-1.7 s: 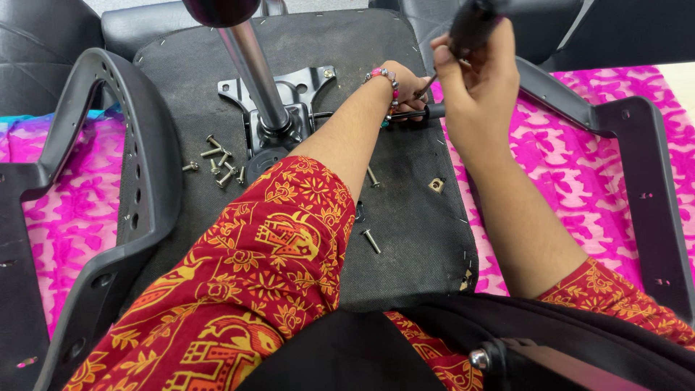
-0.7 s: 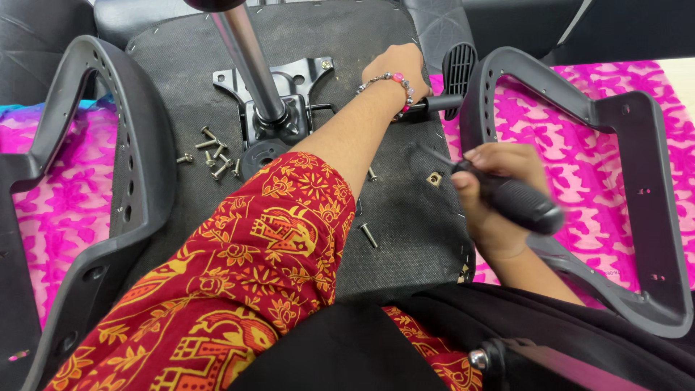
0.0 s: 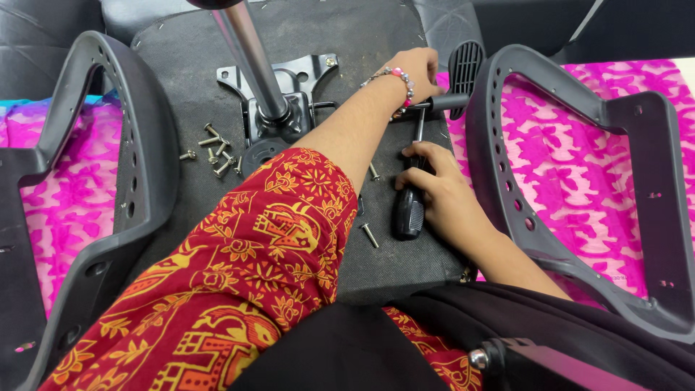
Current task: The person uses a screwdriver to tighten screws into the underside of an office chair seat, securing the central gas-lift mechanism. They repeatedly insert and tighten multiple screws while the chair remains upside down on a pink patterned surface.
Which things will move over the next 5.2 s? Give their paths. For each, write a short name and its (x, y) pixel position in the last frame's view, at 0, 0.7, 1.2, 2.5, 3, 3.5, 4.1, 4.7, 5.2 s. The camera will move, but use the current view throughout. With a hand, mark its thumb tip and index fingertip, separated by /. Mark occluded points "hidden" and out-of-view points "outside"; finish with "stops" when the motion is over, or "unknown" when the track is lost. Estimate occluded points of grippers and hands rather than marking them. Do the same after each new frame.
left hand: (442, 91)/(431, 79) (430, 95)/(413, 76) (428, 80)/(423, 96) (411, 91)/(404, 92) (414, 89)/(407, 91) (411, 86)/(402, 87) (408, 86)/(398, 87) (408, 91)/(401, 88) (410, 95)/(405, 89)
right hand: (422, 196)/(403, 184) (436, 101)/(433, 85) (444, 83)/(441, 78) (417, 100)/(400, 73) (413, 93)/(404, 82) (422, 99)/(397, 78) (415, 95)/(401, 75) (419, 100)/(406, 87) (418, 96)/(405, 81)

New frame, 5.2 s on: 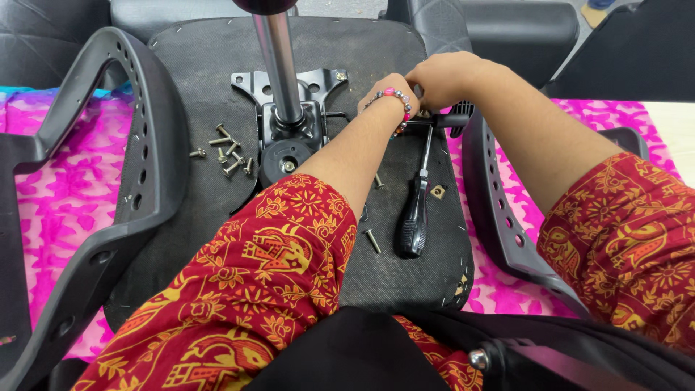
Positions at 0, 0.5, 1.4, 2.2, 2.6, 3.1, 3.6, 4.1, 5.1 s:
long silver screw: hidden hidden hidden hidden hidden hidden (417, 68) (417, 112) (218, 229)
left hand: (418, 110)/(413, 103) (431, 108)/(428, 98) (433, 110)/(429, 107) (432, 111)/(432, 107) (431, 111)/(429, 106) (428, 116)/(431, 109) (417, 66)/(412, 65) (422, 116)/(425, 98) (233, 222)/(223, 207)
right hand: (426, 111)/(414, 95) (429, 108)/(411, 92) (433, 106)/(418, 93) (437, 101)/(431, 90) (436, 104)/(421, 80) (434, 108)/(420, 85) (424, 68)/(417, 55) (432, 193)/(411, 166) (390, 201)/(392, 179)

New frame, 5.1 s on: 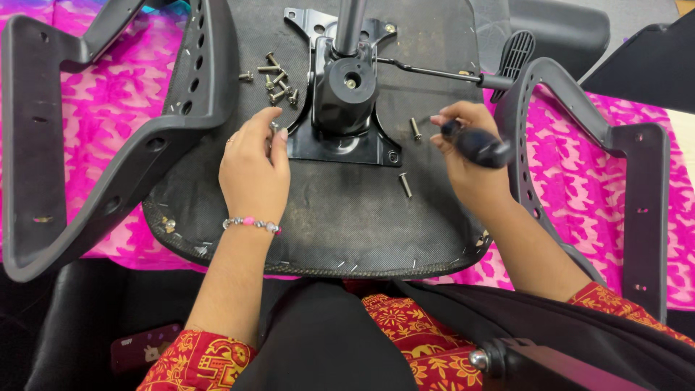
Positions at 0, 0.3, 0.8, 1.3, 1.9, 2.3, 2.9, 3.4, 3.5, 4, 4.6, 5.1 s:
black-handled screwdriver: (469, 141) (490, 109) (515, 72) (531, 49) (504, 92) (528, 82) (533, 12) outside outside outside outside outside
long silver screw: (275, 128) (266, 150) (270, 139) (259, 142) stops
long silver screw: (415, 128) (415, 128) (405, 122) (400, 110) (370, 150) (287, 111) (270, 77) hidden hidden hidden hidden hidden
left hand: (283, 132)/(277, 113) (276, 150)/(271, 143) (270, 144)/(265, 134) (366, 124)/(352, 133) (379, 154)/(368, 147) (293, 119)/(289, 115) (282, 94)/(284, 87) outside outside (399, 1)/(375, 7) (400, 8)/(377, 12) (399, 13)/(378, 11)
right hand: (436, 139)/(446, 113) (436, 125)/(463, 97) (468, 81)/(498, 60) (506, 38)/(526, 30) (458, 93)/(474, 78) (489, 76)/(506, 65) (505, 4)/outside outside outside outside outside outside

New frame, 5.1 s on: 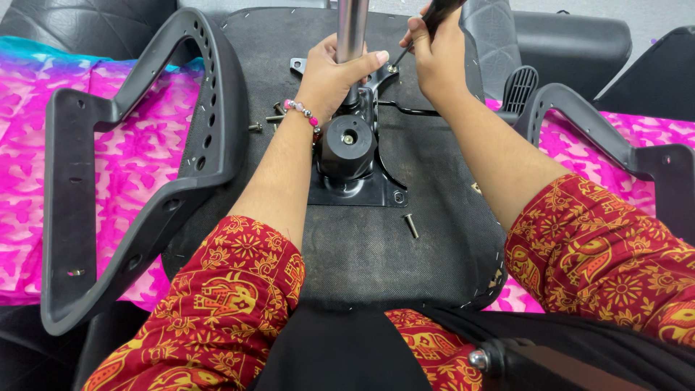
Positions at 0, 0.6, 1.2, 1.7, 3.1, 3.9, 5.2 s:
black-handled screwdriver: (433, 16) (415, 3) outside outside (428, 7) (435, 24) (459, 9)
left hand: (384, 60)/(366, 58) (378, 63)/(363, 59) (379, 62)/(363, 59) (379, 66)/(364, 62) (373, 72)/(357, 66) (445, 37)/outside (449, 28)/(436, 15)
right hand: (414, 17)/(426, 13) (400, 11)/(409, 7) (398, 9)/(394, 5) (396, 6)/outside (410, 36)/(420, 15) (416, 53)/(418, 41) (449, 18)/outside

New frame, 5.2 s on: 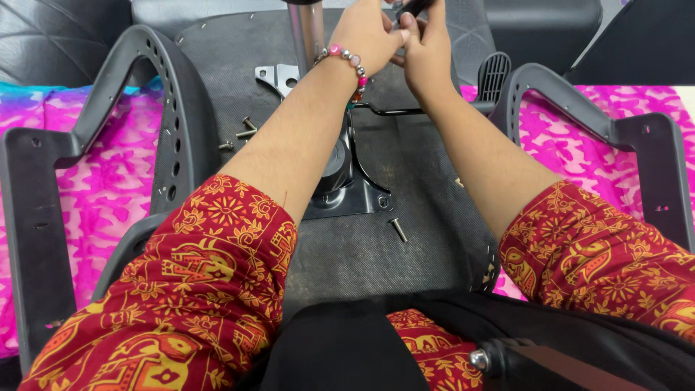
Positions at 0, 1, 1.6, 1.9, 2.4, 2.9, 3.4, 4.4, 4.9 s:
black-handled screwdriver: (413, 9) (422, 11) (472, 122) (483, 154) (462, 183) (355, 201) (304, 195) (257, 168) (250, 167)
left hand: (405, 29)/(391, 16) (415, 79)/(384, 54) (400, 178)/(391, 116) (390, 213)/(395, 182) (340, 211)/(344, 203) (270, 226)/(262, 211) (270, 223)/(261, 208) (268, 217)/(263, 211) (265, 211)/(260, 207)
right hand: (405, 18)/outside (413, 23)/(417, 6) (443, 121)/(452, 102) (451, 155)/(464, 133) (428, 192)/(438, 171) (331, 218)/(330, 194) (287, 218)/(280, 196) (247, 208)/(253, 167) (229, 209)/(247, 181)

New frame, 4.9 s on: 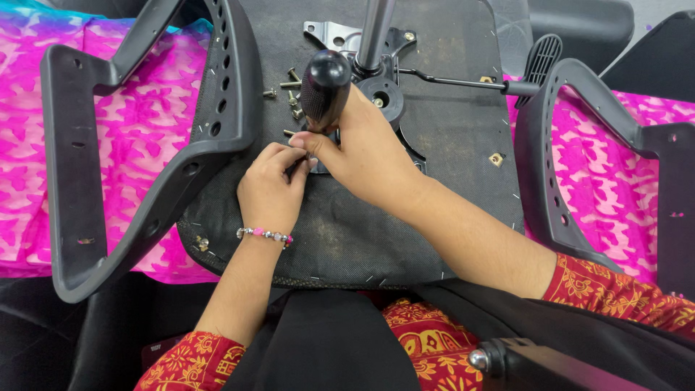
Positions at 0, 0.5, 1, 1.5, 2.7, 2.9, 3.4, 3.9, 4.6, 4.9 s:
black-handled screwdriver: (323, 100) (311, 87) (314, 98) (313, 83) (302, 87) (316, 82) (298, 91) (296, 124) (293, 81) (295, 69)
right hand: (294, 141)/(315, 115) (292, 134)/(307, 112) (299, 137)/(284, 102) (306, 120)/(294, 101) (321, 91)/(287, 122) (318, 92)/(297, 125) (328, 95)/(287, 129) (324, 113)/(287, 144) (312, 104)/(283, 114) (313, 92)/(300, 105)

